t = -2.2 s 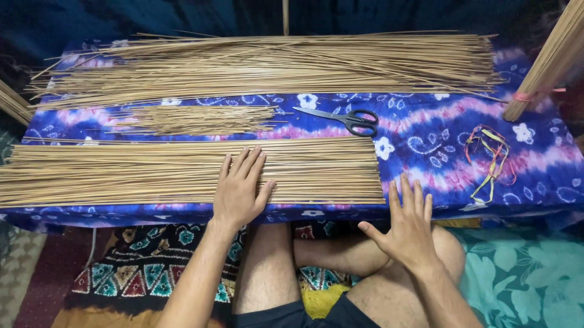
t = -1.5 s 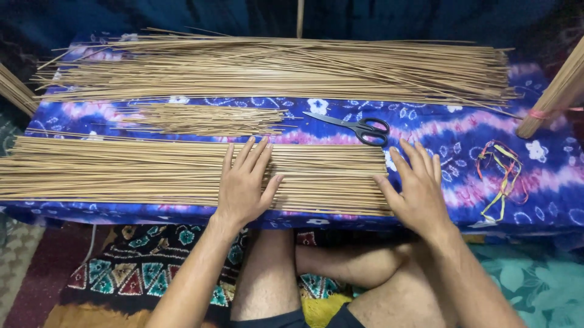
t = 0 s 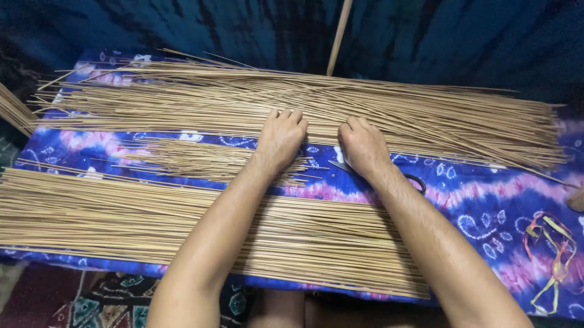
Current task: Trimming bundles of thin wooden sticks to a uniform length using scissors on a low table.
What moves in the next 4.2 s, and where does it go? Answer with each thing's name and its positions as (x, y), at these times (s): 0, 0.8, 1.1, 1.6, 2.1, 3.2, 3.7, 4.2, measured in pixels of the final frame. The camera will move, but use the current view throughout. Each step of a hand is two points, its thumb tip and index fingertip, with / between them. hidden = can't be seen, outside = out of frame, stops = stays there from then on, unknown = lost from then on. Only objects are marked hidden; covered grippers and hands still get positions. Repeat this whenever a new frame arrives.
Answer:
thin wooden sticks: (315, 137) (272, 170) (277, 205) (220, 244) (181, 243) (189, 229) (202, 225) (204, 231)
left hand: (305, 130)/(301, 128) (277, 169)/(283, 172) (256, 210)/(260, 215) (303, 244)/(310, 249) (339, 261)/(348, 266) (325, 236)/(329, 239) (329, 237)/(329, 238) (324, 255)/(326, 247)
right hand: (342, 138)/(344, 136) (386, 178)/(382, 172) (407, 220)/(406, 215) (409, 264)/(406, 259) (384, 271)/(378, 263) (421, 248)/(418, 244) (425, 244)/(423, 239) (427, 248)/(424, 245)

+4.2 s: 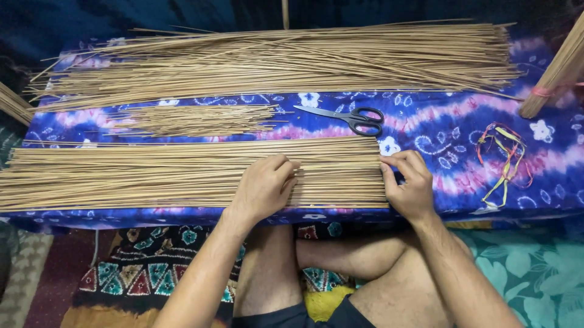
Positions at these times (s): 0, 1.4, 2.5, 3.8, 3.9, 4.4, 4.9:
thin wooden sticks: (187, 167) (187, 165) (187, 168) (196, 187) (199, 190) (213, 192) (213, 194)
left hand: (294, 180)/(293, 171) (289, 179)/(294, 168) (291, 178)/(294, 172) (299, 178)/(308, 177) (309, 180)/(314, 179) (315, 178)/(321, 176) (319, 179)/(325, 177)
right hand: (383, 162)/(380, 159) (380, 166)/(378, 164) (375, 175)/(376, 174) (401, 173)/(405, 165) (406, 173)/(411, 165) (405, 172)/(413, 160) (411, 171)/(416, 159)

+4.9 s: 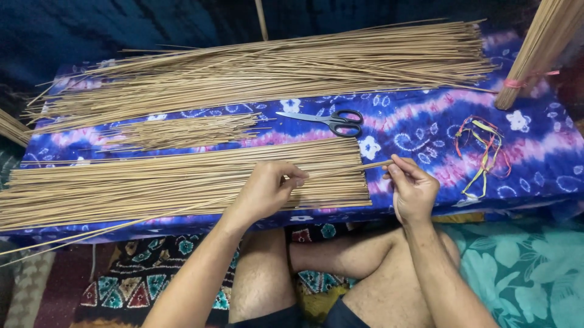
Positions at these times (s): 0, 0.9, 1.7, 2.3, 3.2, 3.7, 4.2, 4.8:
thin wooden sticks: (196, 202) (186, 212) (194, 196) (220, 192) (302, 190) (350, 197) (370, 214) (334, 191)
left hand: (299, 182)/(304, 179) (292, 185)/(299, 182) (284, 186)/(284, 189) (284, 189)/(281, 192) (257, 185)/(254, 185) (275, 188)/(270, 187) (287, 193)/(285, 195) (255, 182)/(254, 177)
right hand: (391, 168)/(395, 157) (382, 178)/(398, 147) (340, 187)/(337, 184) (324, 194)/(322, 194) (344, 194)/(340, 190) (330, 197)/(325, 195) (317, 208)/(310, 200) (341, 192)/(332, 196)

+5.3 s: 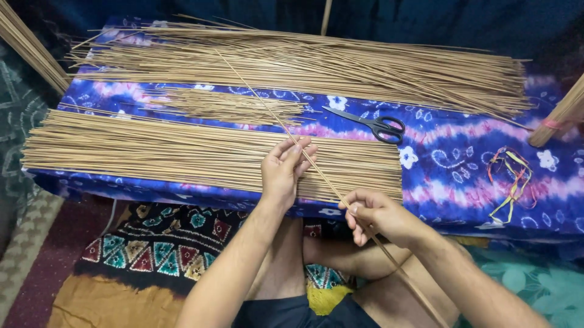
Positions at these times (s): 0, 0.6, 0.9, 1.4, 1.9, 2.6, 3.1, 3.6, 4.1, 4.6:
black-handled scissors: (372, 124) (368, 119) (366, 119) (369, 121) (367, 141) (335, 153) (334, 153) (338, 150) (372, 124) (371, 122)
thin wooden sticks: (343, 200) (311, 178) (309, 173) (311, 177) (311, 179) (312, 179) (314, 182) (342, 232) (344, 229) (353, 218)
left hand: (298, 147)/(296, 138) (297, 158)/(295, 149) (300, 156)/(298, 147) (302, 158)/(301, 150) (306, 161)/(305, 153) (306, 163)/(308, 155) (305, 164)/(309, 156) (306, 160)/(307, 152) (301, 156)/(300, 149) (297, 142)/(295, 134)
right hand: (352, 209)/(342, 207) (387, 129)/(391, 123) (386, 134)/(386, 123) (386, 136)/(392, 125) (374, 161)/(394, 161) (339, 176)/(368, 166) (340, 173)/(367, 165) (343, 168)/(366, 160) (386, 134)/(391, 127) (361, 132)/(357, 134)

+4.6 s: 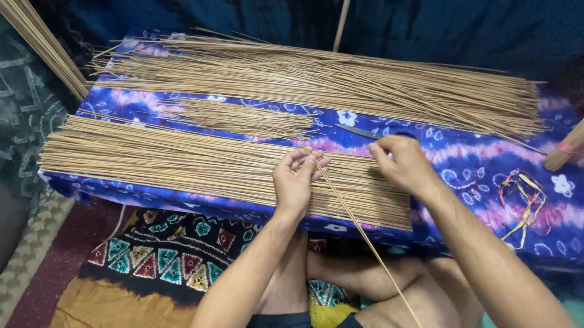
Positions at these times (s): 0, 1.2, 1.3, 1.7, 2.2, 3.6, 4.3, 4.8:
thin wooden sticks: (365, 237) (481, 239) (484, 239) (422, 210) (359, 196) (243, 167) (242, 148) (242, 147)
left hand: (311, 157)/(309, 150) (341, 197)/(339, 195) (338, 197)/(335, 200) (299, 184)/(301, 188) (315, 188)/(318, 193) (311, 177)/(315, 184) (323, 162)/(325, 166) (324, 162)/(323, 167)
right hand: (375, 150)/(371, 152) (356, 199)/(353, 201) (355, 201)/(352, 204) (386, 205)/(382, 205) (379, 208)/(377, 204) (410, 195)/(400, 192) (415, 181)/(412, 175) (413, 182)/(410, 175)

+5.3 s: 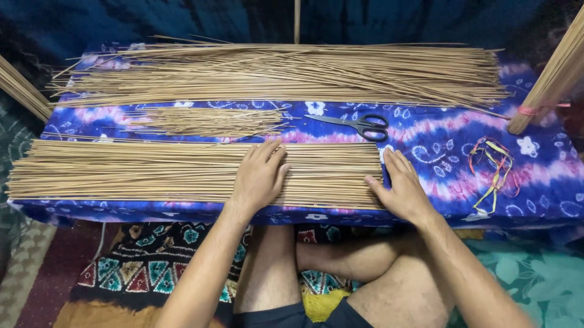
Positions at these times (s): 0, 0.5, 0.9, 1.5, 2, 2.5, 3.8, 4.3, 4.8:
long thin wooden stick: hidden hidden hidden hidden hidden (285, 78) (218, 172) (214, 174) (190, 177)
left hand: (290, 164)/(286, 148) (291, 170)/(284, 150) (239, 141)/(240, 135) (236, 125)/(241, 124) (248, 102)/(250, 100) (251, 102)/(251, 101) (281, 169)/(288, 173) (281, 170)/(283, 177) (283, 171)/(284, 176)
right hand: (367, 180)/(385, 154) (361, 178)/(385, 147) (344, 154)/(355, 129) (326, 122)/(329, 108) (313, 83)/(315, 81) (318, 74)/(320, 74) (348, 173)/(346, 167) (359, 176)/(358, 174) (356, 174)/(356, 172)

